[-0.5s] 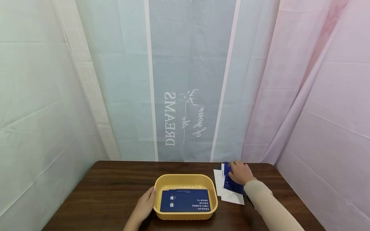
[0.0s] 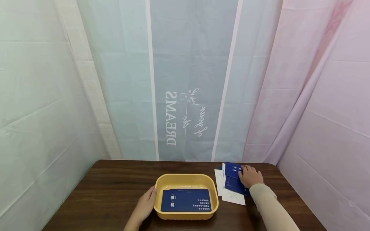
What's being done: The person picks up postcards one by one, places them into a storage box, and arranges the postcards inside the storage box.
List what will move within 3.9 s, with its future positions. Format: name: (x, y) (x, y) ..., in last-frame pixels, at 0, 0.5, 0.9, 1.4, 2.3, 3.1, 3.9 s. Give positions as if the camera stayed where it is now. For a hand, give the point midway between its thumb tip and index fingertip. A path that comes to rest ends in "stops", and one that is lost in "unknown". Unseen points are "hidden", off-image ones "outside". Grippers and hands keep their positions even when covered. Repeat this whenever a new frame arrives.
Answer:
blue postcard with four large characters: (237, 171) (238, 171) (237, 171) (238, 174) (242, 170) (232, 167) (208, 167)
right hand: (246, 172) (246, 172) (245, 174) (245, 174) (251, 165) (239, 158) (212, 158)

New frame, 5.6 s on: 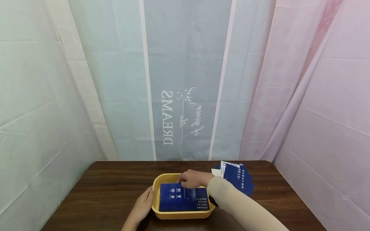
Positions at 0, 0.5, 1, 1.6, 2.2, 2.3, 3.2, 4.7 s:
right hand: (181, 187) (182, 196) (182, 198) (182, 198) (183, 196) (184, 194) (206, 175) (245, 179)

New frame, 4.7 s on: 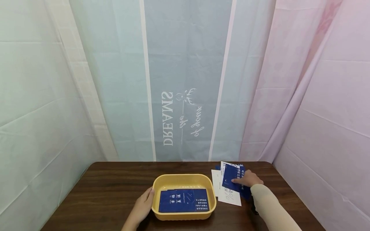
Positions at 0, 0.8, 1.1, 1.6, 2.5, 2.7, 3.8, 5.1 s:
blue postcard with crescent moon: (234, 178) (233, 179) (234, 178) (234, 174) (229, 168) (225, 166) (197, 180) (193, 199)
right hand: (245, 180) (244, 182) (245, 181) (244, 176) (240, 166) (235, 164) (203, 171) (196, 194)

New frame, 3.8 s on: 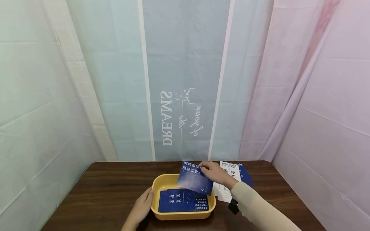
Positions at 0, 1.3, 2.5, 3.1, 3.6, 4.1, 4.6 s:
blue postcard with crescent moon: (195, 179) (192, 198) stops
right hand: (202, 170) (195, 193) (197, 195) (196, 183) (210, 170) (233, 175) (238, 176)

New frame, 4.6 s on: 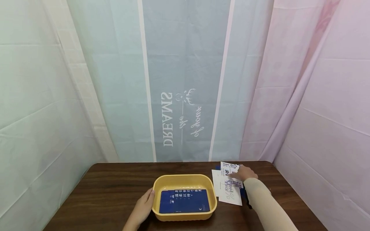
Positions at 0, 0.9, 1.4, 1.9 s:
right hand: (239, 177) (242, 176) (244, 175) (245, 169)

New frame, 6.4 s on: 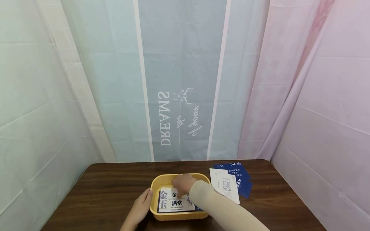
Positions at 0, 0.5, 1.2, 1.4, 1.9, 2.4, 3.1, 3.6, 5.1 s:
white Good Luck postcard: (228, 187) (228, 187) (228, 187) (228, 187) (228, 187) (228, 193) (230, 191) (228, 180) (192, 184)
right hand: (180, 197) (180, 195) (200, 174) (214, 174) (236, 185) (235, 190) (234, 188) (237, 174) (198, 172)

